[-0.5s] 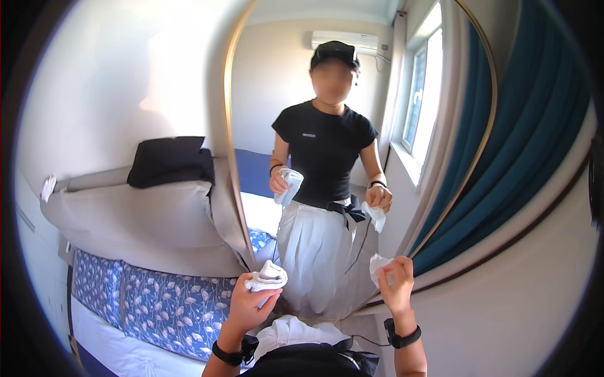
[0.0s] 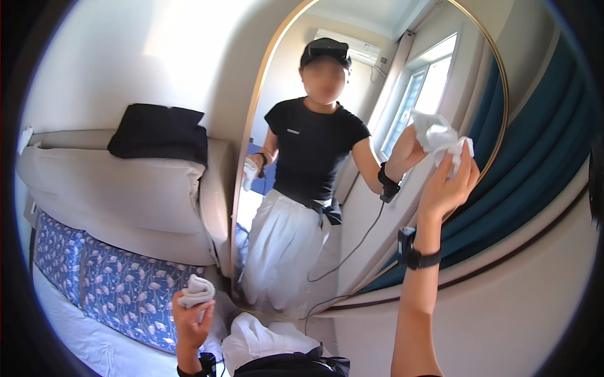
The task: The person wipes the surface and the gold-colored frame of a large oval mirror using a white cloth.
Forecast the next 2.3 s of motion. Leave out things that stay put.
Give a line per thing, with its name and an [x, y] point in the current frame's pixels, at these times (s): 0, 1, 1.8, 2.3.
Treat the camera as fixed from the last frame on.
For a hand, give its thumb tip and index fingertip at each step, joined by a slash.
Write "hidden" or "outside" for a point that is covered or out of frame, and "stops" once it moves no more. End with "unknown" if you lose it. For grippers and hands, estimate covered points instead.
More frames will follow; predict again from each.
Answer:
folded white cloth: [196, 291] [198, 279] [186, 279] [243, 281]
crumpled white wipe: [457, 153] [411, 129] [319, 306] [331, 354]
left hand: [212, 309]/[211, 304] [210, 296]/[210, 291] [200, 294]/[200, 288] [246, 300]/[254, 294]
right hand: [447, 159]/[460, 145] [409, 135]/[420, 117] [326, 307]/[322, 297] [336, 357]/[339, 346]

